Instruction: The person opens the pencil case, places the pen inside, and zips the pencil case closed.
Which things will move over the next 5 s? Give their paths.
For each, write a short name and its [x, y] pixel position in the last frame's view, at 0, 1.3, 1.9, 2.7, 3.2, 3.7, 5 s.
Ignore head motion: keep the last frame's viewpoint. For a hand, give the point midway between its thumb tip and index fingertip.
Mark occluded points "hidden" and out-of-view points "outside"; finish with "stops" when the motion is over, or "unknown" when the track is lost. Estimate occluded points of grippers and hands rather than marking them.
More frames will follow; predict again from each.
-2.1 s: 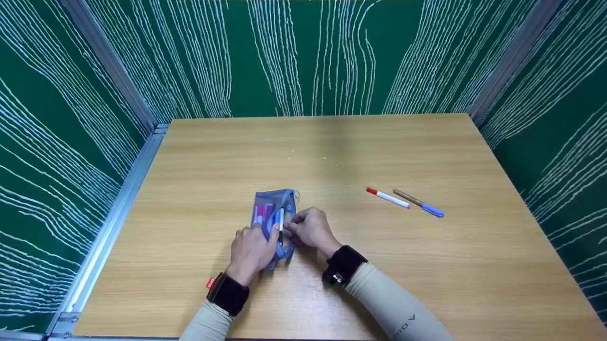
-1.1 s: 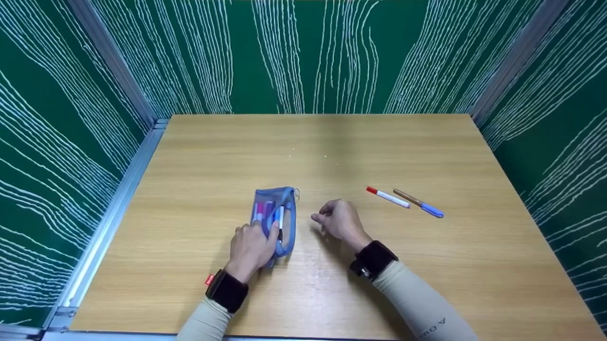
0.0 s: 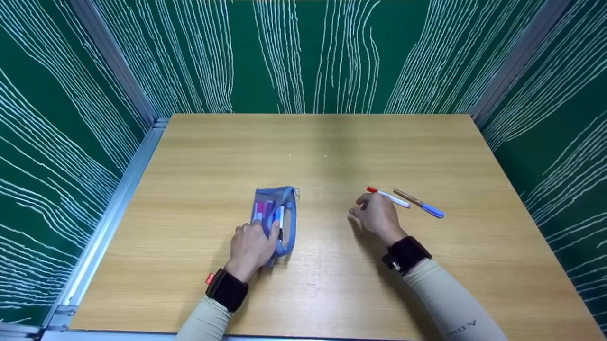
white marker with red cap: [389, 197] [387, 196] [385, 200] [363, 203] [340, 211] [317, 218] [275, 223]
right hand: [366, 206] [405, 199] [403, 203] [376, 207] [352, 215] [329, 221] [290, 227]

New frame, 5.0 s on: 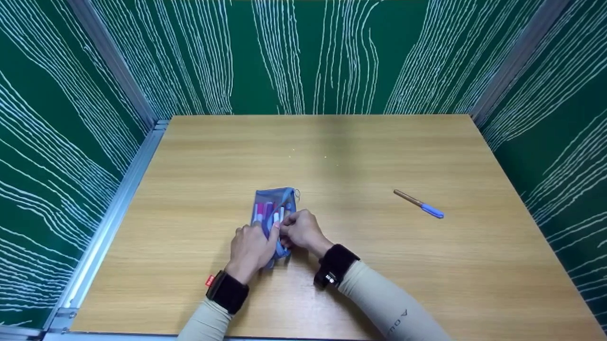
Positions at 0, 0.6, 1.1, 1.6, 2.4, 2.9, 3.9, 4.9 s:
right hand: [290, 228] [287, 228] [286, 224] [288, 225] [318, 216] [341, 210] [390, 200] [430, 201]

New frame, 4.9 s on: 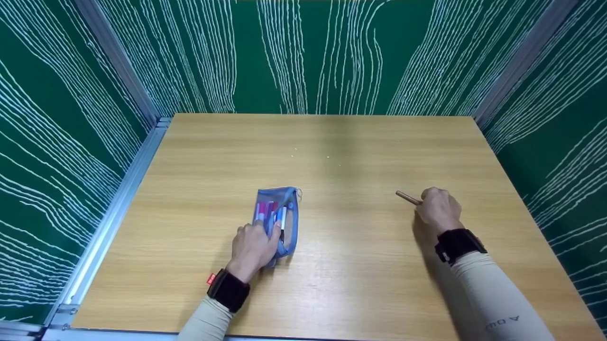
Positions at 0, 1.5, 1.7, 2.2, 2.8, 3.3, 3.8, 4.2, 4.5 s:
brown pen with blue cap: [419, 204] [376, 210] [367, 211] [344, 215] [323, 222] [308, 224] [296, 224] [289, 226] [288, 227]
right hand: [432, 203] [388, 208] [378, 209] [355, 214] [334, 221] [320, 222] [308, 222] [302, 221] [302, 221]

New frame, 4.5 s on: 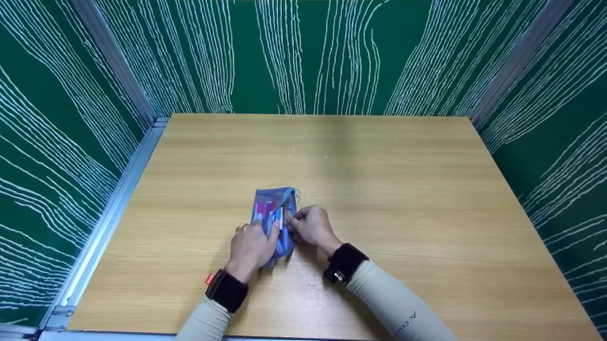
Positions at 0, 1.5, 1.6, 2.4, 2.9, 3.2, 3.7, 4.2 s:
left hand: [282, 225] [289, 226] [289, 226] [288, 204] [299, 185] [299, 185] [305, 188] [306, 191]
right hand: [300, 221] [318, 221] [318, 221] [321, 224] [324, 222] [325, 222] [324, 220] [321, 212]

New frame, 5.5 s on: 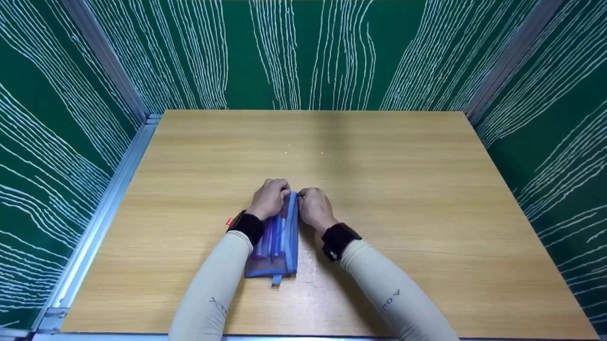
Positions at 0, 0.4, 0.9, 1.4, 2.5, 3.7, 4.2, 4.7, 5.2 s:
right hand: [310, 196] [311, 196] [315, 200] [316, 202] [318, 205] [318, 214] [318, 217] [318, 221] [318, 224]

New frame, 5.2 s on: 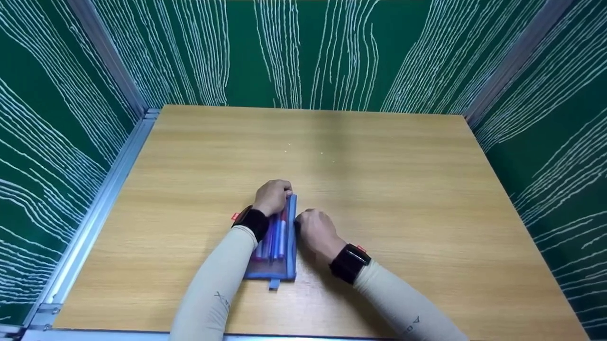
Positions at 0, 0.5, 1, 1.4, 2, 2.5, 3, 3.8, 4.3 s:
right hand: [317, 224] [318, 226] [318, 228] [318, 230] [317, 233] [319, 234] [319, 236] [318, 241] [319, 245]

